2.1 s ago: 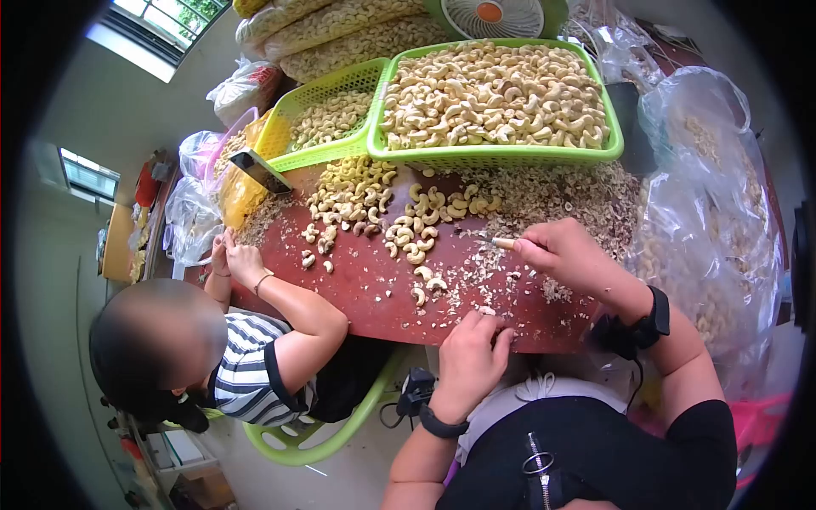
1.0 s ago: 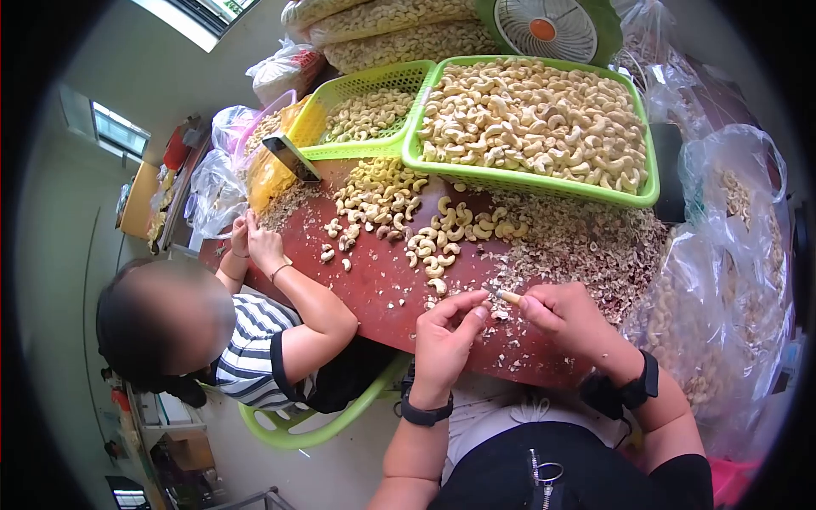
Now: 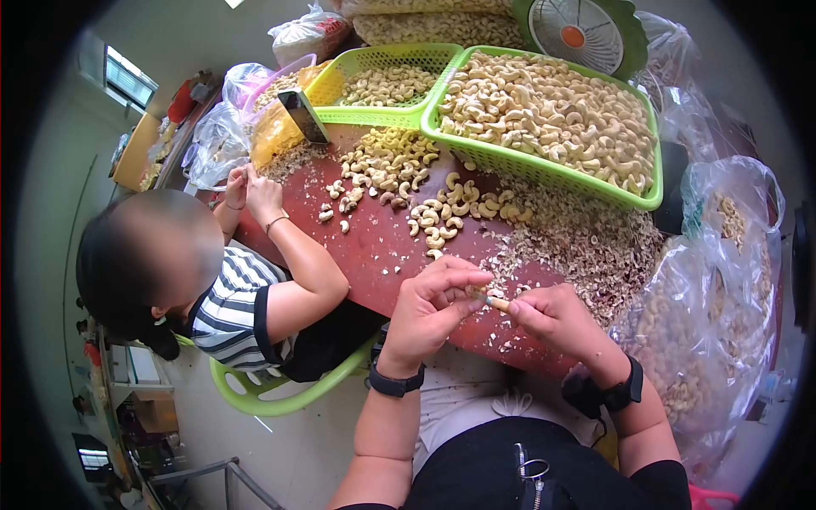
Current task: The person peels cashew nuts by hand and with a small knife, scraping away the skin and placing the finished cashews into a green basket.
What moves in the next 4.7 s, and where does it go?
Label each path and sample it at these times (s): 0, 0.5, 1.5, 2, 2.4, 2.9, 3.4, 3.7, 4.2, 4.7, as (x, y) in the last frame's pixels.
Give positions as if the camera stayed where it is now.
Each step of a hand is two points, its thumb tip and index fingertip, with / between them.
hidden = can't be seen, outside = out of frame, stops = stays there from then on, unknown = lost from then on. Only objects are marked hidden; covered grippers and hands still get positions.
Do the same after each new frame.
small wooden-handled knife: (498, 303) (508, 301) (512, 303) (513, 299) stops
left hand: (479, 302)/(490, 278) (483, 317)/(488, 291) (490, 316)/(492, 293) (486, 297)/(487, 270) (482, 305)/(474, 289) (485, 309)/(476, 275) (484, 304)/(474, 268) (485, 310)/(477, 278) (488, 302)/(478, 272) (479, 300)/(474, 279)
right hand: (512, 306)/(523, 326) (522, 298)/(525, 320) stops

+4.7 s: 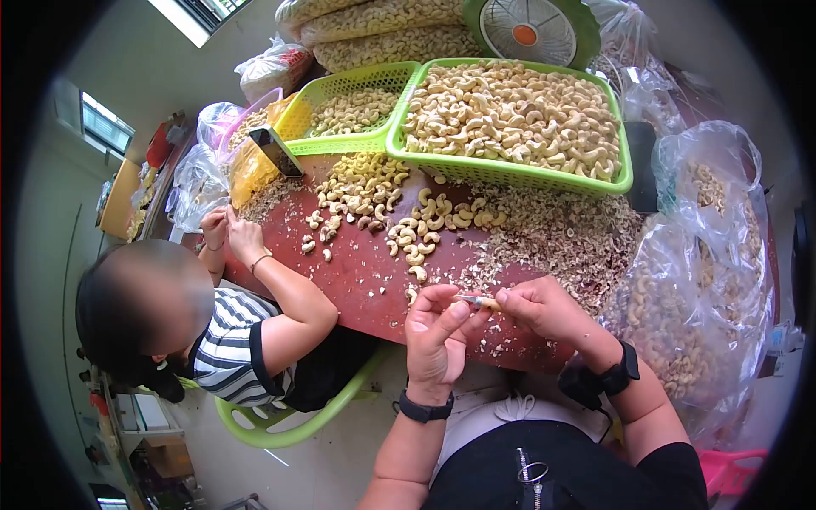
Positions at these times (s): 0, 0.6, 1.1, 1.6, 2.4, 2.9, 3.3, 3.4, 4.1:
small wooden-handled knife: (488, 302) (502, 287) (494, 299) (488, 301) (491, 309) (506, 291) (530, 270) (533, 264) (498, 294)
pale cashew nut: (456, 300) (459, 291) (460, 293) (458, 292) (460, 308) (454, 300) (443, 232) hidden hidden
left hand: (460, 309)/(452, 289) (456, 296)/(454, 277) (466, 305)/(452, 274) (464, 301)/(452, 287) (465, 315)/(452, 302) (436, 303)/(449, 287) (443, 252)/(430, 232) (413, 192)/(386, 175) (494, 299)/(498, 291)
right hand: (500, 296)/(510, 324) (512, 282)/(520, 312) (504, 294)/(512, 318) (500, 299)/(509, 318) (502, 296)/(514, 326) (516, 283)/(524, 316) (540, 262)/(544, 299) (546, 257)/(548, 295) (511, 302)/(516, 315)

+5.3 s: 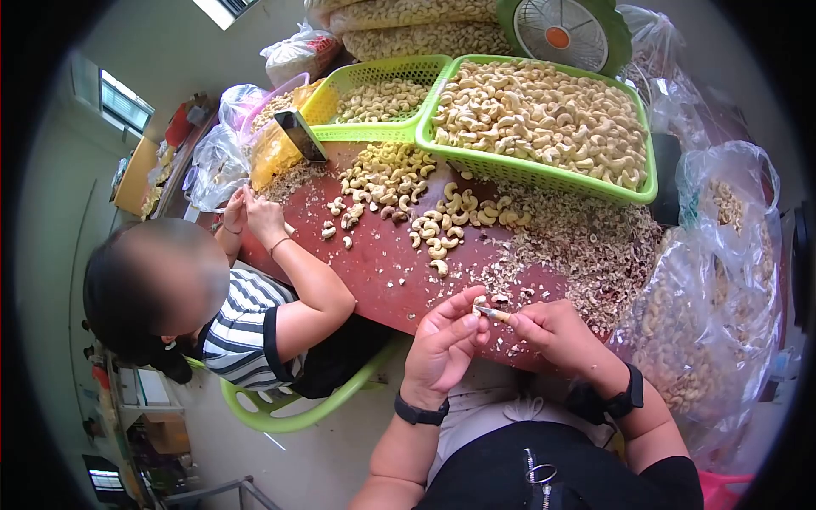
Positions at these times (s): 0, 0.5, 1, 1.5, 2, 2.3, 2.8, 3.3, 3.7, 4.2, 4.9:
small wooden-handled knife: (500, 315) (500, 314) (501, 314) (505, 310) (508, 305) (511, 303) (508, 307) (506, 312) (507, 310) (508, 310) (516, 307)
left hand: (471, 315)/(479, 290) (476, 318)/(483, 291) (478, 315)/(482, 299) (488, 315)/(485, 290) (484, 310)/(486, 287) (482, 313)/(485, 296) (486, 311)/(483, 284) (484, 317)/(484, 291) (481, 316)/(484, 299) (490, 316)/(480, 289) (467, 301)/(468, 289)
right hand: (514, 322)/(525, 335) (513, 320)/(523, 332) (513, 321)/(521, 330) (516, 318)/(522, 329) (519, 314)/(523, 324) (520, 310)/(524, 320) (519, 315)/(526, 326) (517, 318)/(524, 329) (518, 316)/(527, 328) (519, 315)/(534, 330) (525, 312)/(541, 329)

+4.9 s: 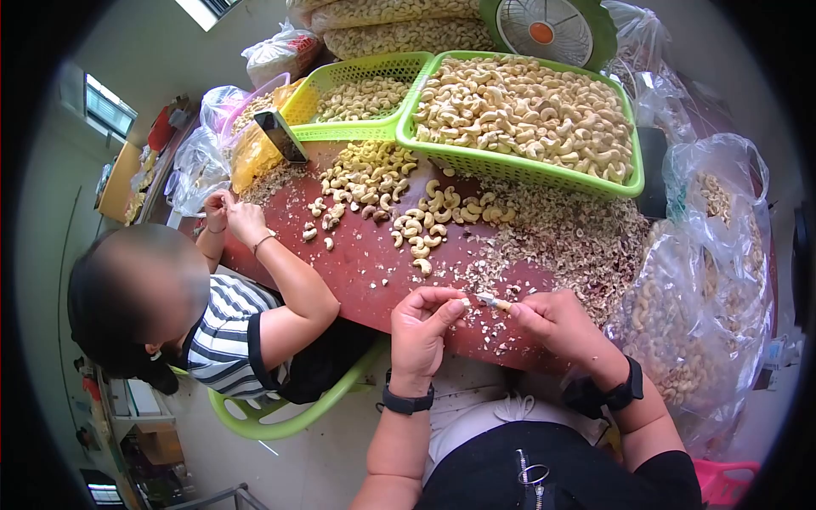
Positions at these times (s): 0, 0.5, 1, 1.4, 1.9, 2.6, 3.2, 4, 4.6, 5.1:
left hand: (452, 300)/(453, 288) (469, 311)/(469, 281) (470, 316)/(468, 288) (466, 326)/(468, 302) (461, 312)/(467, 292) (466, 308)/(467, 298) (458, 308)/(462, 305) (465, 309)/(458, 291) (471, 311)/(458, 296) (467, 304)/(456, 282)
right hand: (513, 310)/(529, 327) (510, 315)/(525, 328) (505, 320)/(515, 331) (505, 320)/(519, 332) (504, 321)/(520, 335) (505, 318)/(514, 328) (507, 315)/(519, 327) (505, 318)/(515, 333) (506, 314)/(513, 329) (505, 312)/(509, 328)

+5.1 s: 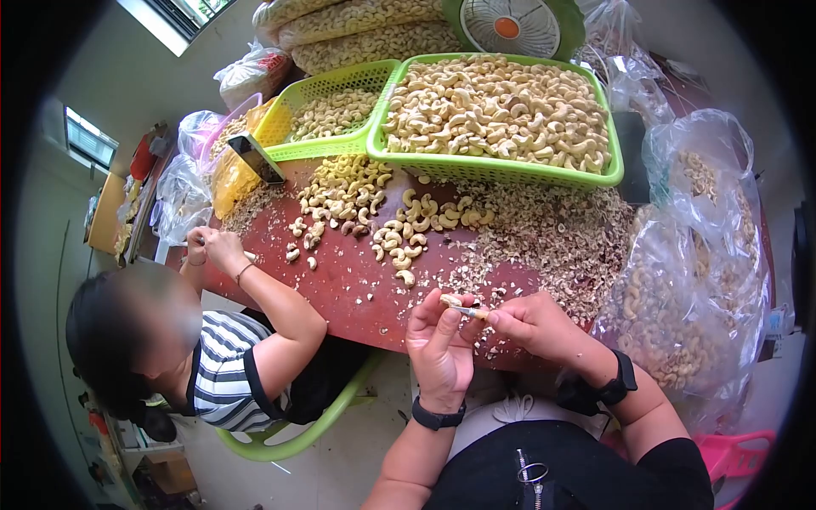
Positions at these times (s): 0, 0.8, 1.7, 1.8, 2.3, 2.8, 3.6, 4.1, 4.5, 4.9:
pale cashew nut: (450, 301) (453, 297) (463, 303) (459, 299) (466, 307) (465, 305) (458, 298) stops
left hand: (451, 314)/(437, 292) (453, 313)/(445, 293) (457, 316)/(453, 295) (455, 314)/(452, 293) (460, 316)/(458, 296) (455, 311)/(453, 306) (452, 308)/(446, 294) (450, 308)/(444, 297) (443, 303)/(438, 290) (450, 309)/(443, 297)
right hand: (489, 318)/(496, 333) (490, 316)/(501, 330) (494, 312)/(507, 327) (493, 313)/(505, 328) (494, 307)/(507, 329) (496, 309)/(511, 324) (494, 313)/(508, 329) (491, 316)/(502, 327) stops

